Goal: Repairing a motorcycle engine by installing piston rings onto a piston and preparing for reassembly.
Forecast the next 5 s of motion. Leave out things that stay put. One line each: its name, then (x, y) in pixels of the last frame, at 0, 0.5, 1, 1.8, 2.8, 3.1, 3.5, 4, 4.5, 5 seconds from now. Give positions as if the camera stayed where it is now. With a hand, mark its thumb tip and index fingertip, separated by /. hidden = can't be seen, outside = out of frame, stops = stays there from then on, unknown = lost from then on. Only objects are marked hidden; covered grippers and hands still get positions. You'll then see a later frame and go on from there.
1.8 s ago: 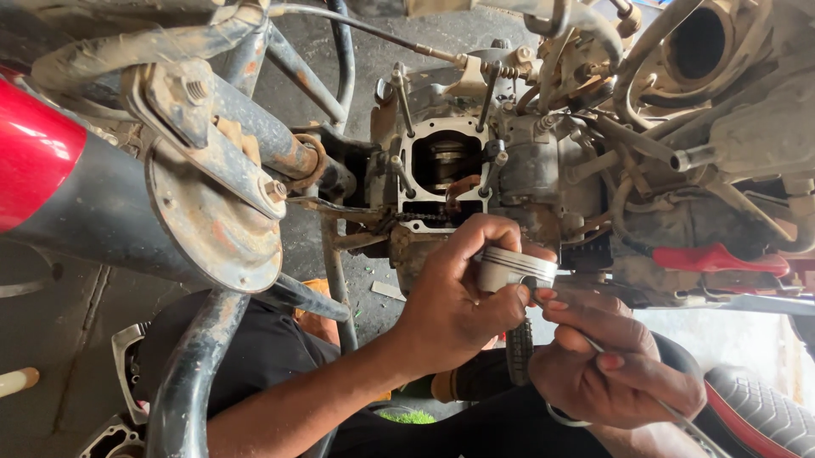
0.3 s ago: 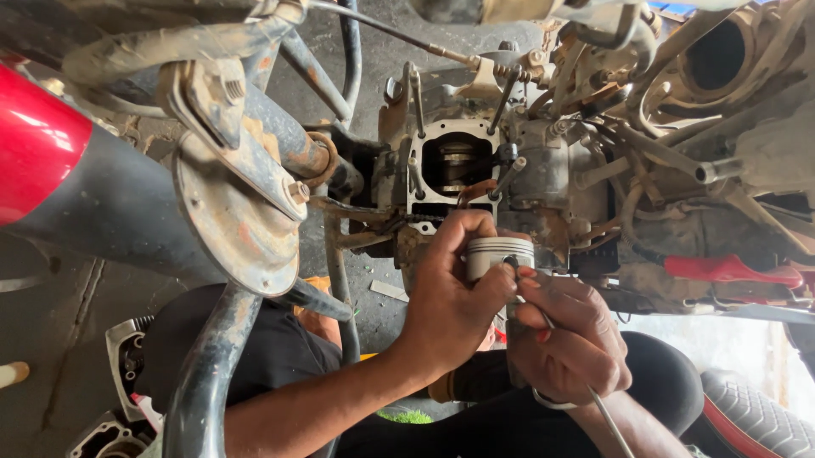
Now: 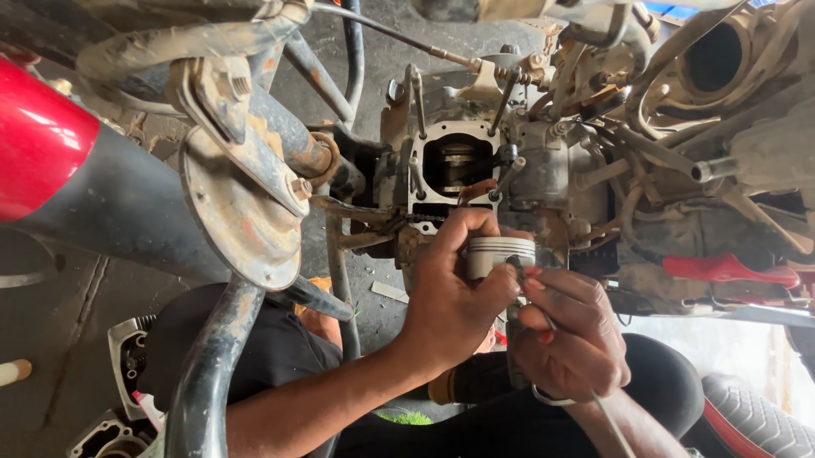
silver engine piston: (500, 258) (502, 262) (504, 267) (512, 263) (516, 267) (513, 259) (516, 264) (499, 258) (491, 255) (492, 257)
long hooked metal wire pick: (588, 385) (617, 380) (674, 333) (654, 370) (655, 364) (656, 362) (645, 375) (573, 371) (574, 354) (626, 304)
left hand: (509, 269)/(503, 238) (518, 277)/(505, 236) (516, 284)/(509, 239) (520, 280)/(513, 240) (514, 280)/(509, 251) (517, 274)/(507, 245) (518, 279)/(511, 247) (504, 268)/(495, 241) (494, 262)/(488, 238) (501, 265)/(492, 239)
right hand: (523, 308)/(560, 326) (532, 305)/(575, 325) (561, 278)/(580, 292) (568, 311)/(605, 323) (533, 305)/(569, 320) (574, 313)/(612, 323) (558, 309)/(605, 326) (512, 301)/(552, 316) (509, 283)/(539, 305) (542, 262)/(549, 285)

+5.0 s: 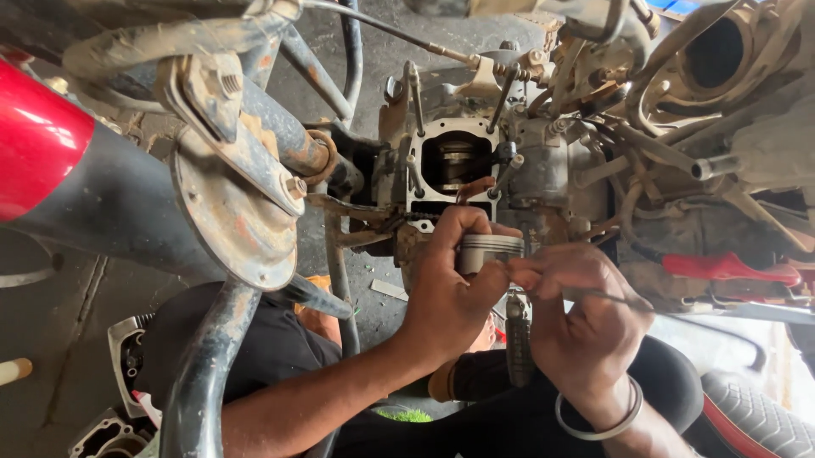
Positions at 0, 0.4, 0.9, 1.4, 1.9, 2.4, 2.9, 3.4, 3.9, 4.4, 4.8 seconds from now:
silver engine piston: (489, 254) (493, 258) (499, 252) (497, 250) (498, 251) (504, 249) (507, 249) (509, 248) (516, 252) (509, 256) (509, 260)
long hooked metal wire pick: (624, 302) (638, 248) (680, 320) (670, 315) (667, 320) (673, 325) hidden hidden hidden (708, 336) (671, 354)
left hand: (498, 263)/(489, 237) (504, 269)/(495, 237) (499, 262)/(496, 232) (499, 264)/(497, 229) (502, 265)/(498, 234) (510, 264)/(523, 227) (514, 265)/(531, 226) (521, 263)/(527, 210) (524, 270)/(539, 226) (528, 279)/(537, 227) (530, 282)/(541, 228)
right hand: (539, 260)/(546, 283) (542, 257)/(554, 269) (547, 272)/(583, 285) (545, 272)/(583, 286) (545, 275)/(582, 289) (559, 272)/(589, 284) (528, 267)/(545, 250) (530, 269)/(555, 245) (542, 270)/(563, 232) (651, 310)/(588, 265) (580, 292)/(580, 280)

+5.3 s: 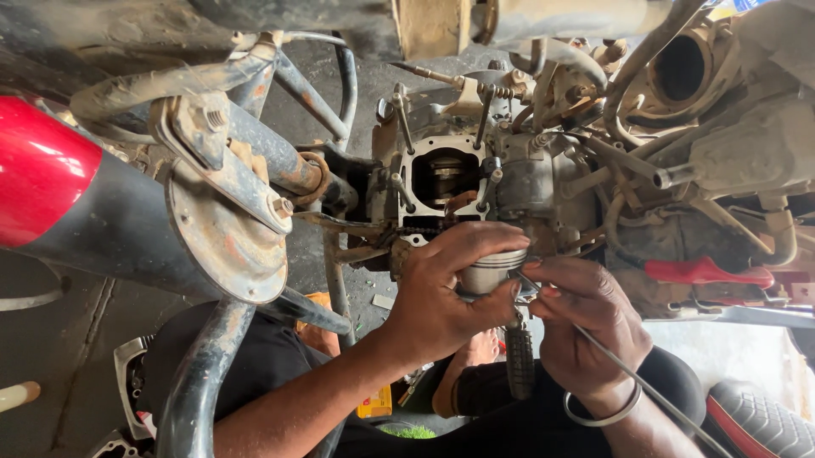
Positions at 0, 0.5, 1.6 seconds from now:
long hooked metal wire pick: (624, 366) (614, 375) (602, 365)

